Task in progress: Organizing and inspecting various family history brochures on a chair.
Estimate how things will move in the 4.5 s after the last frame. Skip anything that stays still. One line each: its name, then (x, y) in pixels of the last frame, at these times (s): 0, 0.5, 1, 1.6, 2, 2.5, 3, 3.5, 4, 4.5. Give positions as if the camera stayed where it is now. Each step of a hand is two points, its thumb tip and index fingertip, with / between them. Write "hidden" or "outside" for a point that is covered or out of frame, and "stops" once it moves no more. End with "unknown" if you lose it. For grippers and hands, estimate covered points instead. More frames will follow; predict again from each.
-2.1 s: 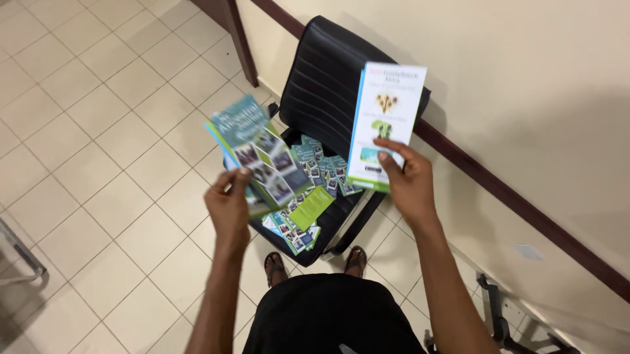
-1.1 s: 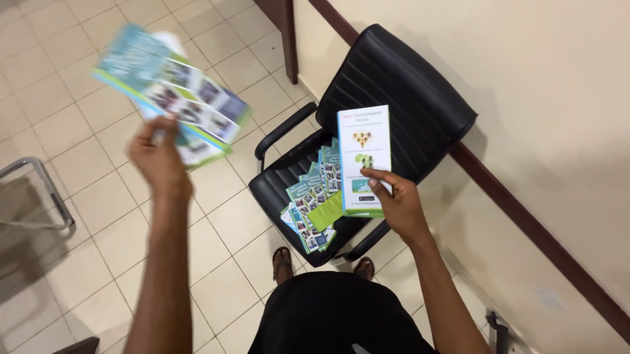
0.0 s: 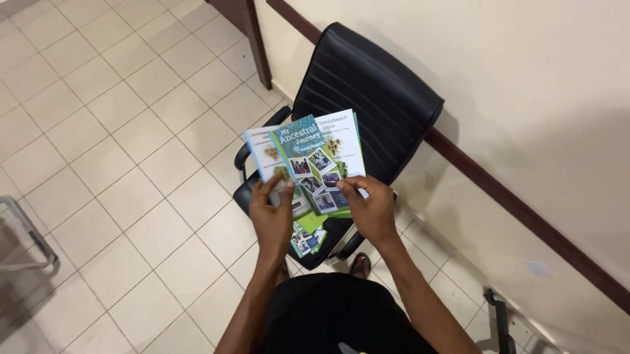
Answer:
blue-green Ancestral Journey brochure: (314, 165) (301, 184) (298, 187) (293, 153) (296, 177) (306, 173) (341, 191) (344, 180) (396, 145) (375, 167)
white-backed FamilySearch brochure: (268, 162) (274, 159) (260, 136) (240, 105) (262, 116) (280, 123) (313, 184) (302, 181) (219, 152) (301, 190)
white-backed FamilySearch brochure: (342, 148) (331, 154) (376, 134) (383, 93) (347, 104) (357, 144) (352, 157) (368, 158) (430, 128) (407, 151)
left hand: (292, 183)/(284, 176) (296, 190)/(295, 185) (287, 188)/(299, 189) (238, 166)/(251, 165) (256, 174)/(269, 174) (280, 180)/(283, 176) (308, 200)/(312, 191) (302, 199)/(299, 187) (209, 160)/(204, 161) (287, 193)/(287, 194)
right hand: (338, 185)/(338, 184) (322, 200)/(337, 207) (350, 180)/(362, 157) (370, 143)/(356, 143) (379, 161)/(344, 178) (331, 195)/(330, 186) (340, 206)/(333, 199) (351, 205)/(341, 208) (403, 165)/(394, 162) (384, 185)/(376, 185)

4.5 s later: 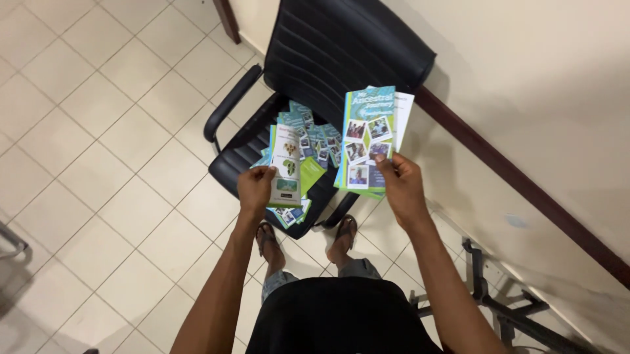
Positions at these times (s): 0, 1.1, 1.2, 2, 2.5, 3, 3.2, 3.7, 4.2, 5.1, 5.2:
blue-green Ancestral Journey brochure: (367, 138) (325, 167) (323, 164) (329, 149) (336, 146) (337, 130) (335, 130) (330, 130) (326, 131) (278, 161) (279, 161)
white-backed FamilySearch brochure: (403, 118) (347, 132) (343, 128) (348, 105) (363, 105) (327, 123) (276, 143) (309, 169) (282, 164) (298, 126) (300, 127)
blue-green Ancestral Journey brochure: hidden hidden hidden hidden (293, 141) (308, 166) (327, 148) (339, 137) (354, 163) (361, 155) (360, 157)
left hand: (271, 169)/(271, 170) (312, 169)/(290, 142) (306, 169)/(279, 137) (312, 161)/(299, 146) (297, 163)/(306, 155) (301, 162)/(313, 164) (286, 160)/(297, 160) (293, 166)/(305, 167) (272, 170)/(278, 161) (270, 159)/(286, 166) (273, 159)/(286, 162)
right hand: (379, 157)/(369, 157) (350, 180)/(337, 183) (349, 172)/(336, 181) (359, 157)/(341, 162) (368, 156)/(352, 161) (336, 177)/(327, 182) (357, 161)/(344, 166) (356, 171)/(343, 165) (366, 161)/(354, 162) (378, 156)/(364, 154) (374, 161)/(364, 155)

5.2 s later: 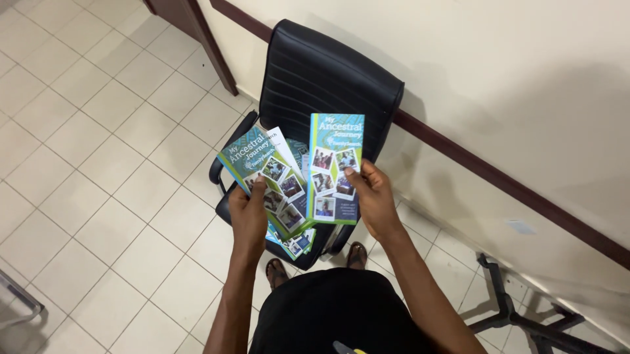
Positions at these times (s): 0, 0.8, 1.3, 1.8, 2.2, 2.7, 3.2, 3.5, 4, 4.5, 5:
blue-green Ancestral Journey brochure: (266, 179) (278, 196) (290, 172) (279, 161) (247, 151) (233, 147) (226, 149) (246, 153) (259, 170) (266, 182) (264, 202)
white-backed FamilySearch brochure: (282, 148) (298, 162) hidden hidden hidden hidden hidden hidden hidden hidden (270, 173)
blue-green Ancestral Journey brochure: (335, 168) (352, 180) (327, 214) (319, 206) (318, 195) (307, 185) (285, 185) (297, 190) (314, 181) (303, 185) (329, 200)
left hand: (259, 177)/(272, 180) (274, 190)/(279, 178) (321, 202)/(322, 193) (299, 189)/(310, 193) (263, 185)/(271, 189) (254, 175)/(264, 179) (251, 175)/(261, 177) (269, 179)/(277, 181) (276, 183)/(283, 177) (286, 186)/(287, 190) (256, 198)/(231, 179)
right hand: (347, 170)/(338, 166) (350, 183)/(352, 177) (326, 198)/(318, 191) (352, 183)/(331, 187) (381, 173)/(357, 171) (393, 163)/(350, 161) (339, 188)/(334, 163) (332, 191)/(333, 165) (337, 184)/(336, 181) (322, 205)/(316, 197) (340, 209)/(342, 200)

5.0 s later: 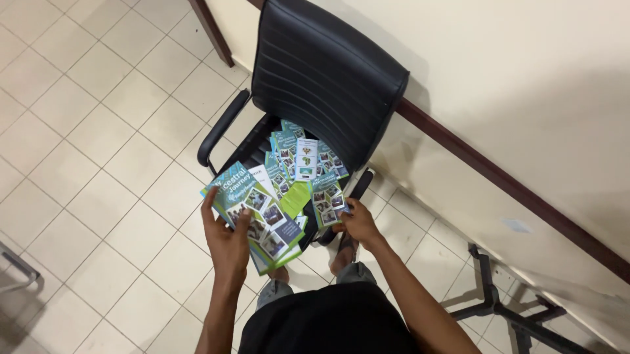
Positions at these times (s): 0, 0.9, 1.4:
blue-green Ancestral Journey brochure: (256, 214) (277, 193) (273, 188)
white-backed FamilySearch brochure: (263, 182) (303, 187) (334, 195)
left hand: (247, 210)/(220, 189) (267, 189)/(261, 177) (258, 185)/(252, 172)
right hand: (340, 211)/(341, 200) (307, 203)/(297, 202) (348, 179)/(334, 185)

